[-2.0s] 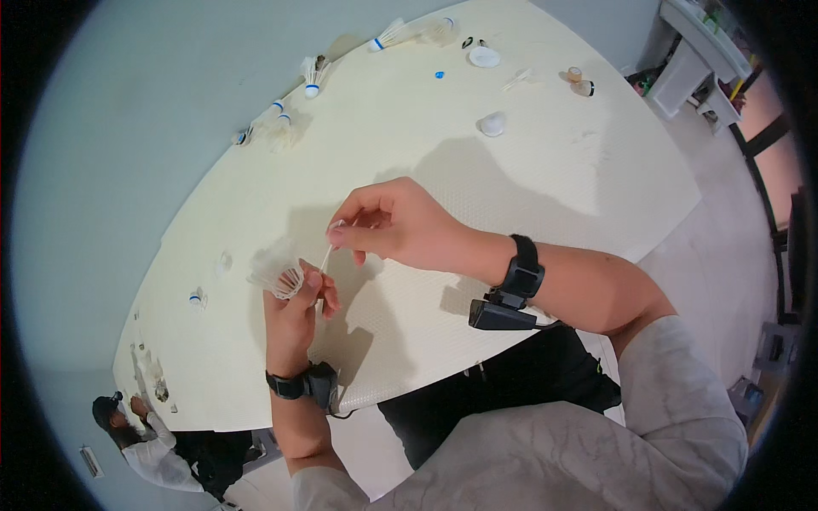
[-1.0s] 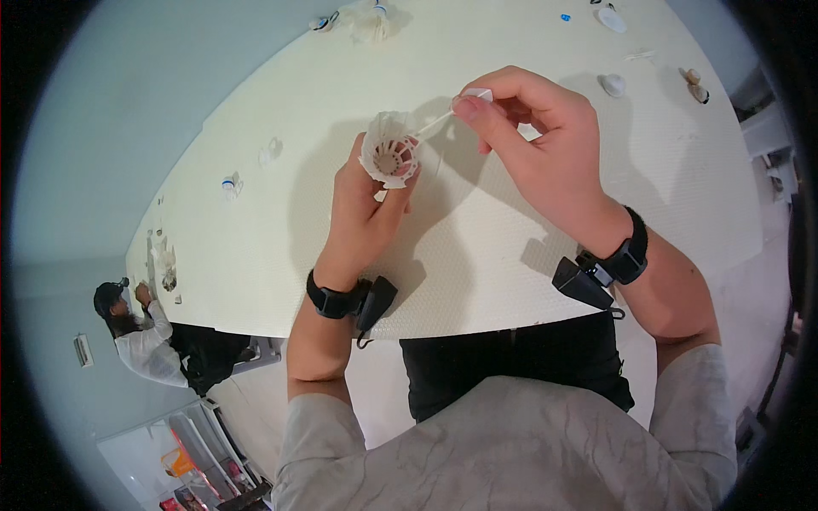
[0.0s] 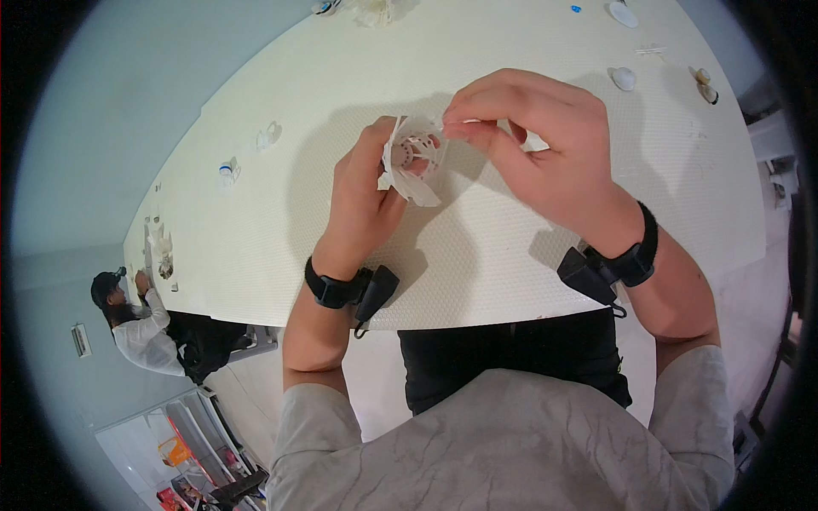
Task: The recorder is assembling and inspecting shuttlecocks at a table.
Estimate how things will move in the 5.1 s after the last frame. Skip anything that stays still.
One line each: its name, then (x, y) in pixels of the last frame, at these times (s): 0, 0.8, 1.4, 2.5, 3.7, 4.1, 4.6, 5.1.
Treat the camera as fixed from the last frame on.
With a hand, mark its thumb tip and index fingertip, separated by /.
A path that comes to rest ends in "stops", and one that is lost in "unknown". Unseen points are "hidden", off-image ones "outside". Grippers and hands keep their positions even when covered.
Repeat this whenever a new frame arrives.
white feather shuttlecock with blue band: (414, 158) (418, 171) (424, 171) (387, 166) (398, 144) (416, 152) (411, 152) (424, 155)
white feather: hidden hidden hidden (455, 98) (464, 101) (462, 99) (456, 127) (445, 117)
left hand: (413, 168)/(409, 122) (430, 168)/(413, 131) (429, 170)/(416, 133) (442, 165)/(401, 140) (436, 155)/(407, 129) (439, 164)/(420, 132) (438, 169)/(435, 132) (439, 166)/(429, 124)
right hand: (471, 115)/(460, 114) (446, 141)/(463, 135) (451, 136)/(458, 136) (458, 110)/(444, 112) (467, 103)/(464, 91) (468, 100)/(464, 87) (470, 117)/(457, 110) (457, 125)/(455, 114)

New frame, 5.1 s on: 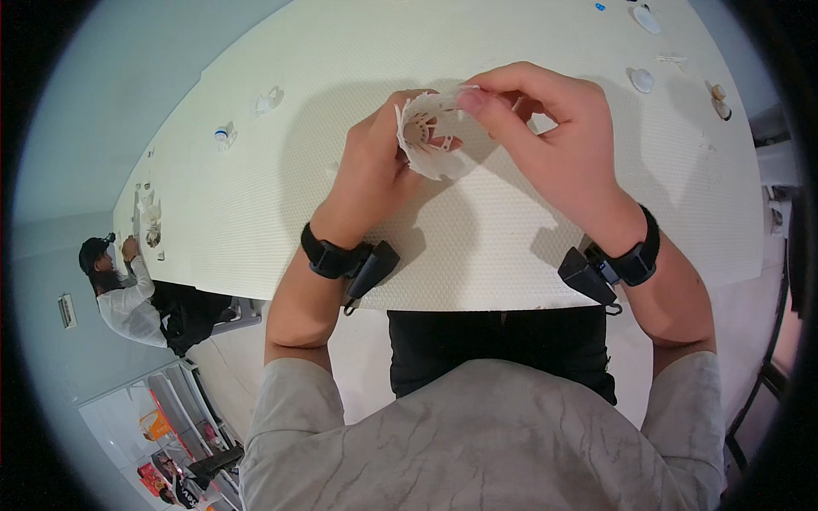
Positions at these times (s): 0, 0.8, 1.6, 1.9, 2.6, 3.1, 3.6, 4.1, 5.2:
white feather shuttlecock with blue band: (429, 133) (433, 140) (334, 109) (353, 125) (334, 80) (340, 85) (338, 91) (378, 109) (382, 133)
white feather: hidden hidden (359, 177) (373, 182) (406, 144) (438, 120) (458, 83) (477, 72) (480, 72)
left hand: (444, 146)/(438, 102) (442, 145)/(437, 101) (355, 136)/(341, 118) (367, 157)/(347, 139) (393, 104)/(369, 100) (414, 105)/(394, 101) (407, 97)/(400, 94) (408, 112)/(401, 86) (413, 120)/(412, 110)
right hand: (468, 104)/(467, 93) (465, 114)/(469, 108) (467, 90)/(458, 59) (465, 96)/(456, 72) (434, 146)/(433, 128) (443, 134)/(448, 141) (461, 98)/(459, 83) (491, 74)/(481, 69) (473, 94)/(466, 87)

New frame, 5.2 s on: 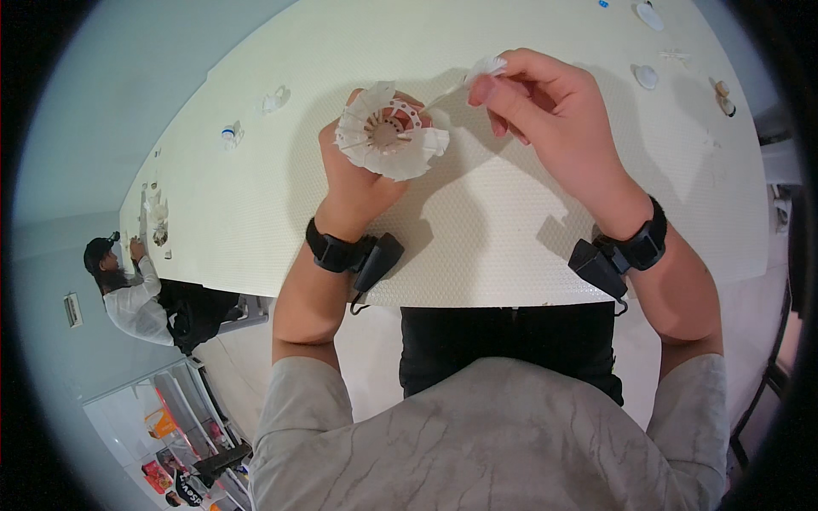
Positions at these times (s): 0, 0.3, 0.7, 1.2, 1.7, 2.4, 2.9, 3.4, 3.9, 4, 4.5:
white feather shuttlecock with blue band: (387, 132) (417, 133) (364, 97) (365, 94) (428, 127) (437, 132) (440, 133) (443, 134) (439, 139) (437, 141) (442, 148)
white feather: (483, 70) (493, 70) (491, 72) (465, 77) (489, 75) (491, 80) (470, 91) (465, 95) (463, 101) (458, 102) (458, 111)
left hand: (418, 119)/(416, 109) (434, 146)/(431, 112) (428, 121)/(433, 120) (428, 117)/(431, 121) (440, 137)/(438, 113) (445, 146)/(450, 121) (446, 140)/(458, 108) (448, 143)/(457, 116) (444, 150)/(445, 127) stops
right hand: (477, 92)/(470, 85) (500, 75)/(493, 71) (499, 77)/(496, 75) (474, 100)/(464, 80) (504, 71)/(495, 71) (506, 75)/(495, 71) (487, 88)/(484, 86) (484, 87)/(480, 85) (477, 93)/(475, 91) (468, 99)/(473, 94) (466, 108)/(464, 104)

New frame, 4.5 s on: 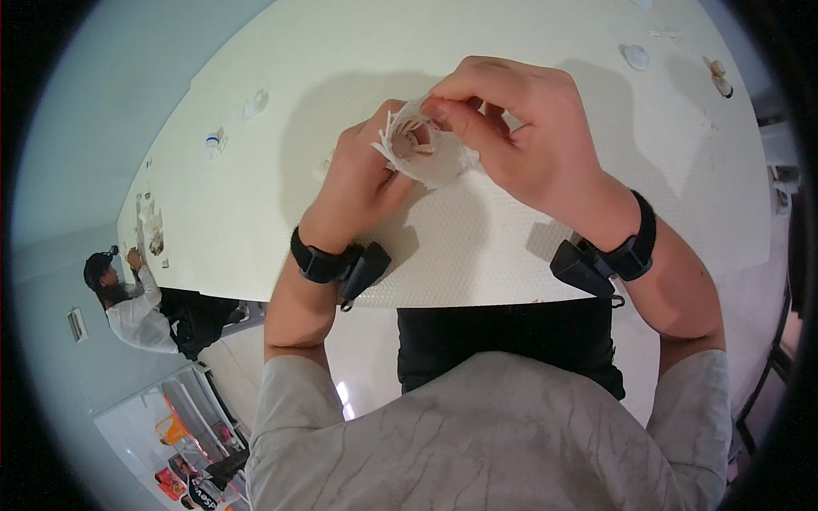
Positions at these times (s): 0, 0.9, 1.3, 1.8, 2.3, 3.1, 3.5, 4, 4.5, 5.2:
white feather shuttlecock with blue band: (421, 144) (333, 108) (309, 81) (271, 110) (339, 136) (402, 114) (418, 123) (407, 121) (425, 121) (425, 131)
white feather: hidden (360, 159) (405, 125) (416, 90) (444, 87) (466, 57) (466, 64) (466, 74) (454, 76) (446, 90)
left hand: (425, 150)/(425, 124) (350, 144)/(339, 126) (397, 97)/(360, 97) (364, 90)/(335, 99) (422, 114)/(384, 92) (412, 130)/(405, 100) (421, 138)/(424, 101) (422, 151)/(434, 109) (424, 142)/(434, 105) (428, 141)/(431, 107)
right hand: (438, 103)/(436, 98) (459, 77)/(443, 49) (409, 179)/(414, 142) (435, 91)/(439, 87) (457, 67)/(439, 72) (490, 41)/(467, 42) (488, 56)/(467, 48) (490, 58)/(470, 54) (476, 72)/(463, 75) (460, 88)/(455, 82)

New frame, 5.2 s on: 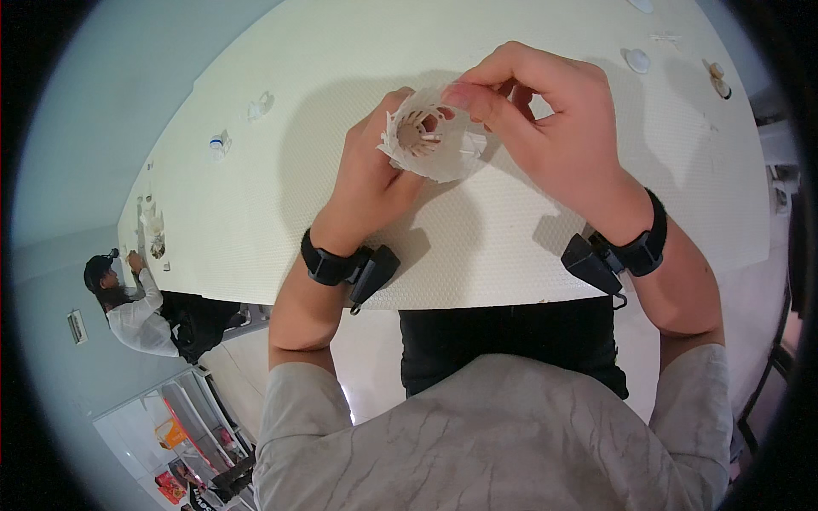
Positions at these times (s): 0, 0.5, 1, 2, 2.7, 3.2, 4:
white feather shuttlecock with blue band: (428, 134) (431, 134) (430, 142) (439, 143) (481, 156) (517, 141) (513, 136)
left hand: (431, 143)/(435, 110) (430, 148)/(437, 113) (439, 152)/(436, 119) (447, 157)/(436, 92) (450, 143)/(468, 65) (473, 133)/(494, 61) (469, 127)/(488, 59)
right hand: (463, 91)/(458, 86) (464, 93)/(463, 93) (466, 94)/(462, 94) (446, 133)/(450, 91) (483, 139)/(469, 118) (497, 128)/(492, 107) (508, 126)/(488, 106)

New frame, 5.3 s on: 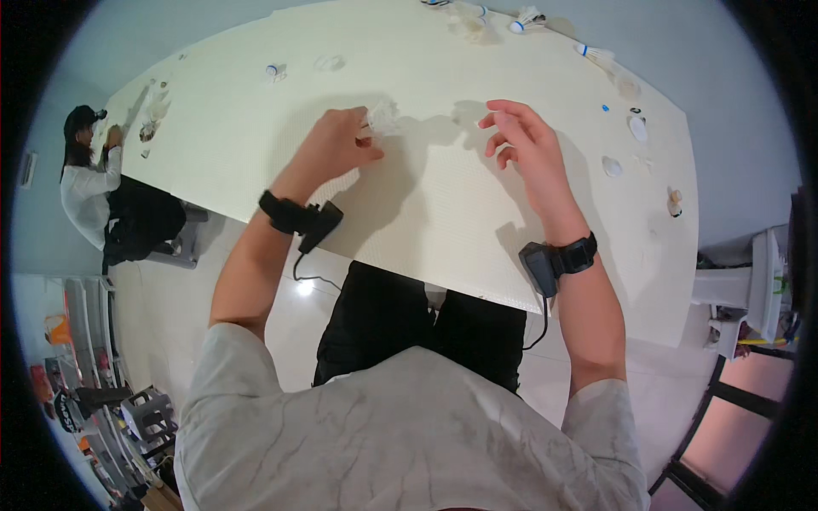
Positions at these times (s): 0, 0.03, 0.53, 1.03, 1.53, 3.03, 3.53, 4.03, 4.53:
white feather shuttlecock with blue band: (380, 121) (384, 119) (438, 77) (451, 93) (476, 123) (489, 143) stops
white feather: (374, 164) (374, 164) (469, 124) (495, 138) (532, 127) (532, 126) (524, 128) stops
left hand: (372, 142)/(360, 124) (374, 143)/(363, 126) (475, 106)/(460, 107) (483, 121)/(467, 118) (488, 138)/(484, 131) (489, 147)/(488, 125) (485, 144)/(483, 130) (487, 149)/(490, 130) (489, 152)/(487, 135)
right hand: (502, 112)/(489, 105) (499, 113)/(486, 106) (475, 131)/(472, 121) (503, 134)/(501, 139) (545, 123)/(538, 125) (537, 122)/(535, 120) (535, 122)/(529, 131) (534, 123)/(528, 138) (527, 129)/(526, 126)

